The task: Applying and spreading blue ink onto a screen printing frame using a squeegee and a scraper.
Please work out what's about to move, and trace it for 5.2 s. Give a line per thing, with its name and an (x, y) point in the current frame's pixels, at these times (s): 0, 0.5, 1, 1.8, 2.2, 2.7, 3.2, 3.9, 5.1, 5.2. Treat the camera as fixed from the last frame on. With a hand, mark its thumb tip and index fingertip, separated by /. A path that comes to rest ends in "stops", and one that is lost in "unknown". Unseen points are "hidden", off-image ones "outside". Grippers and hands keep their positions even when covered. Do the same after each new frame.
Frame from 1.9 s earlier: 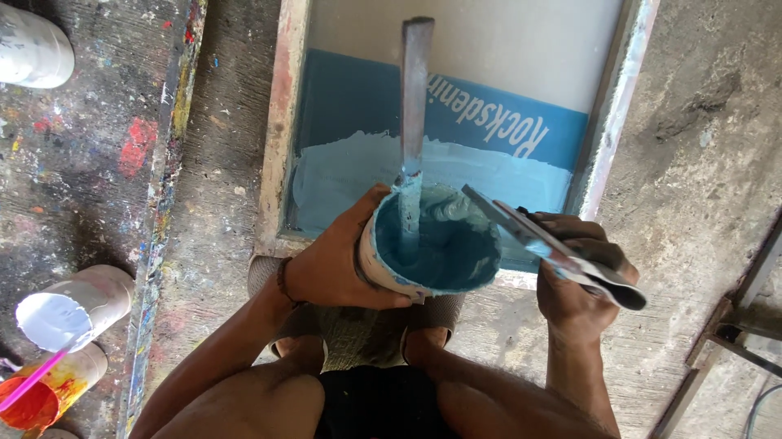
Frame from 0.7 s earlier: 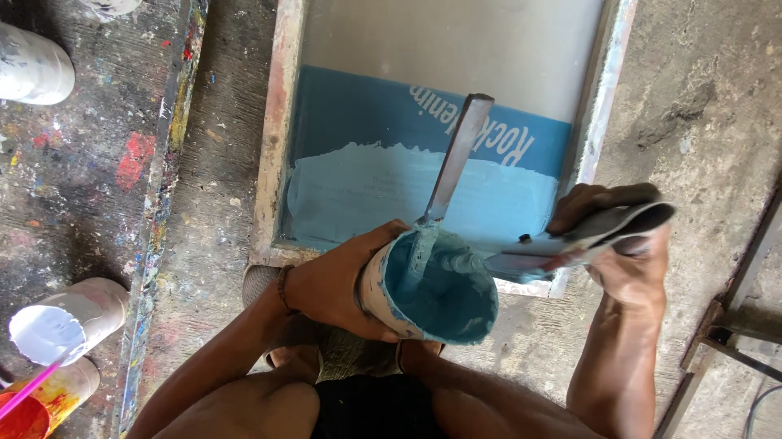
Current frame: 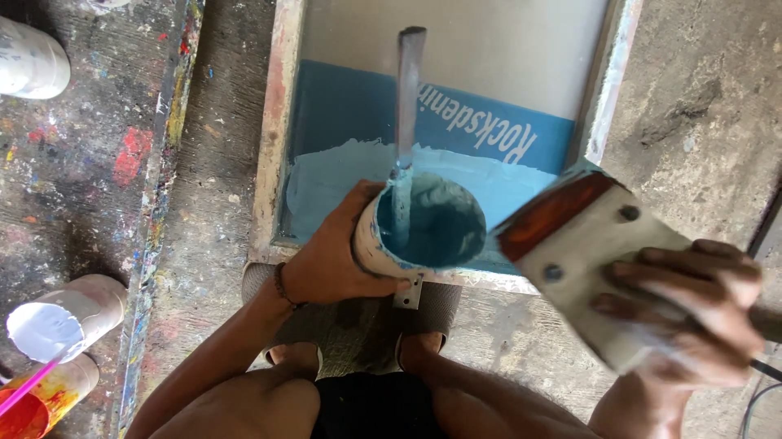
cup of blue ink with stirring stick: (423, 227) (414, 206) (365, 192) (382, 197) (377, 195) (410, 240) (423, 265) (387, 230) (373, 216) (373, 215)
metal-handled squeegee with red blade: (599, 262) (551, 259) (611, 236) (564, 235) (599, 224) (644, 238) (602, 241) (673, 214) (567, 238) (562, 231)
left hand: (400, 287)/(396, 191) (407, 264)/(385, 174) (373, 264)/(348, 190) (384, 266)/(358, 183) (382, 266)/(363, 185) (392, 303)/(390, 187) (393, 324)/(411, 212) (373, 298)/(363, 196) (367, 286)/(359, 209) (366, 287)/(359, 209)
right hand: (596, 282)/(619, 291) (535, 287)/(535, 305) (625, 228)/(650, 214) (574, 232)/(574, 224) (621, 230)/(624, 209) (651, 253)/(703, 212) (602, 250)/(641, 231) (687, 213)/(715, 217) (591, 249)/(578, 245) (585, 243)/(575, 243)

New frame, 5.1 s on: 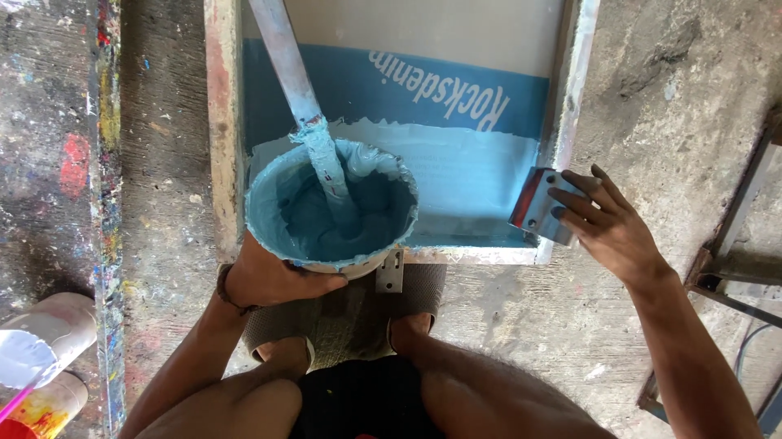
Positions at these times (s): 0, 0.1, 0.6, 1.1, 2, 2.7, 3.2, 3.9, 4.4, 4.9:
metal-handled squeegee with red blade: (546, 205) (541, 198) (547, 193) (550, 174) (546, 174) (552, 174) (546, 172) (509, 191) (575, 185) (539, 203)
left hand: (335, 281)/(316, 202) (335, 282)/(316, 202) (333, 283)/(319, 205) (330, 281)/(316, 207) (328, 281)/(309, 197) (331, 282)/(311, 196) (330, 282)/(316, 201) (339, 286)/(330, 246) (334, 277)/(332, 228) (339, 284)/(330, 233)
right hand: (571, 214)/(558, 210) (565, 208)/(555, 209) (567, 200)/(555, 197) (560, 178)/(549, 179) (559, 179)/(553, 180) (571, 179)/(553, 178) (553, 181)/(549, 180) (511, 174)/(515, 182) (570, 197)/(588, 210) (537, 217)/(541, 223)

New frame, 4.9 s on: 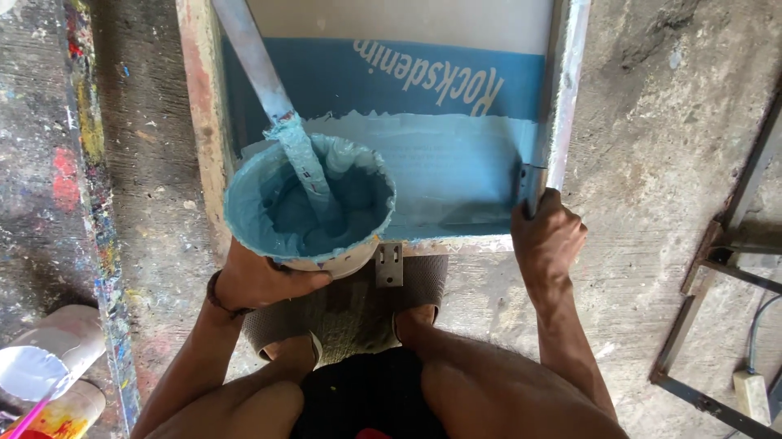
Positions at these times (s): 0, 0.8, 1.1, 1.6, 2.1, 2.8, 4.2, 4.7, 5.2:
cup of blue ink with stirring stick: (310, 205) (295, 201) (295, 203) (292, 200) (288, 200) (290, 201) stops
metal-handled squeegee with red blade: (530, 188) (513, 216) (507, 213) (508, 236) (506, 202) (512, 186) (503, 219) (508, 236) (512, 205)
left hand: (327, 282)/(314, 231) (310, 277)/(291, 213) (307, 279)/(289, 214) (305, 276)/(288, 207) (302, 288)/(290, 233) (307, 279)/(289, 220) (307, 275)/(294, 206) (308, 277)/(291, 206) (317, 281)/(305, 237)
right hand: (529, 202)/(533, 209) (538, 230)/(532, 218) (517, 222)/(516, 218) (529, 242)/(522, 236) (524, 204)/(507, 183) (529, 188)/(526, 167) (514, 230)/(507, 224) (519, 244)/(520, 242) (532, 204)/(517, 192)

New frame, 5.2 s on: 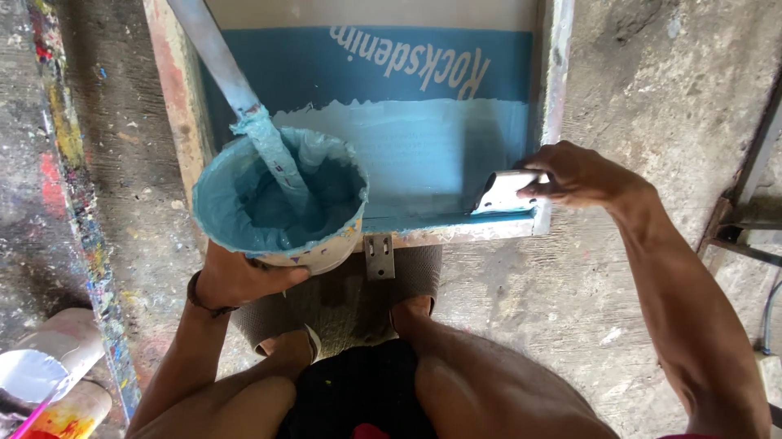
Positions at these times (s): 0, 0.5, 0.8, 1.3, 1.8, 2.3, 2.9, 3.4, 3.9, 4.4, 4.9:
metal-handled squeegee with red blade: (507, 193) (493, 187) (470, 213) (465, 215) (471, 195) (457, 188) (432, 229) (446, 187) (434, 196) (416, 233) (429, 191)
left hand: (308, 279)/(293, 234) (304, 281)/(292, 238) (299, 274)/(276, 203) (299, 274)/(273, 202) (311, 287)/(291, 231) (300, 271)/(276, 199) (310, 283)/(293, 225) (304, 271)/(285, 213) (304, 275)/(277, 197) (314, 284)/(295, 230) (301, 274)/(273, 200)
right hand: (527, 190)/(512, 178) (504, 197)/(500, 189) (482, 221)/(475, 218) (477, 225)/(470, 222) (482, 197)/(477, 188) (470, 200)/(466, 184) (449, 237)/(441, 237) (453, 185)/(458, 177) (451, 201)/(445, 193) (436, 240)/(428, 242) (436, 187)/(437, 180)

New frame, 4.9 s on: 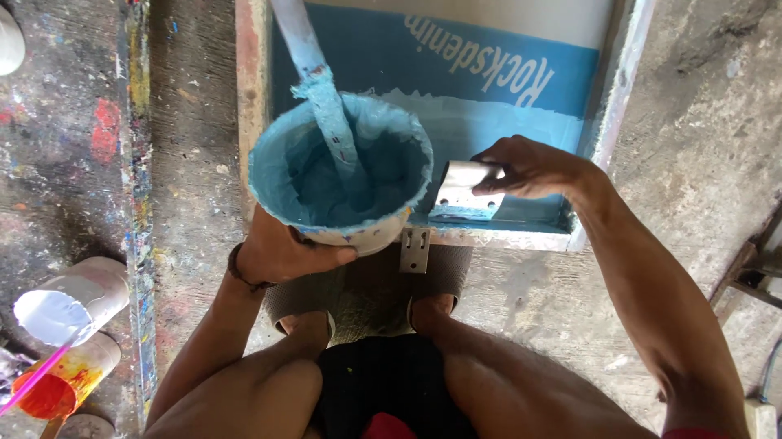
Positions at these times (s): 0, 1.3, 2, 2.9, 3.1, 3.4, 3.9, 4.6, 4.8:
cup of blue ink with stirring stick: (342, 173) (395, 203) (359, 203) (351, 189) (349, 183) (352, 181) (346, 182) (336, 174) (345, 176)
metal-handled squeegee with red blade: (468, 191) (555, 204) (513, 202) (457, 208) (434, 231) (445, 203) (452, 194) (475, 184) (537, 152)
left hand: (345, 256)/(328, 180) (376, 275)/(366, 160) (351, 281)/(327, 155) (350, 270)/(342, 225) (347, 263)/(324, 160) (348, 262)/(326, 159) (344, 263)/(320, 165) (344, 254)/(318, 162) (347, 256)/(314, 160)
right hand: (477, 189)/(477, 182) (538, 222)/(570, 201) (513, 210)/(512, 202) (467, 215)/(454, 211) (444, 233)/(435, 233) (450, 202)/(452, 201) (447, 198)/(446, 188) (497, 196)/(477, 171) (556, 182)/(570, 152)

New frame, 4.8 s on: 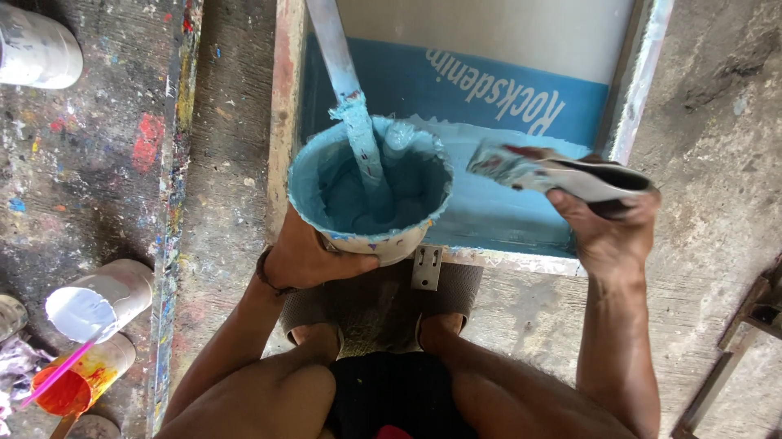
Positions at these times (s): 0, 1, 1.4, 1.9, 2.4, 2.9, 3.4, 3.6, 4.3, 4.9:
cup of blue ink with stirring stick: (370, 189) (413, 224) (364, 208) (357, 198) (356, 189) (347, 183) (348, 186) (344, 187) (324, 186) (277, 171)
metal-handled squeegee with red blade: (556, 177) (526, 193) (534, 212) (518, 225) (509, 224) (582, 214) (544, 229) (541, 255) (556, 221) (444, 233)
left hand: (368, 265)/(343, 172) (385, 302)/(381, 171) (354, 286)/(341, 196) (355, 276)/(343, 205) (353, 269)/(340, 194) (348, 261)/(336, 190) (349, 260)/(336, 191) (346, 262)/(334, 195) (334, 268)/(324, 211) (312, 257)/(294, 200)
right hand: (572, 205)/(587, 178) (514, 200)/(535, 193) (543, 216)/(541, 210) (529, 241)/(523, 235) (522, 225)/(515, 214) (588, 226)/(586, 227) (554, 246)/(550, 238) (554, 260)/(549, 258) (566, 227)/(594, 225) (459, 247)/(443, 239)

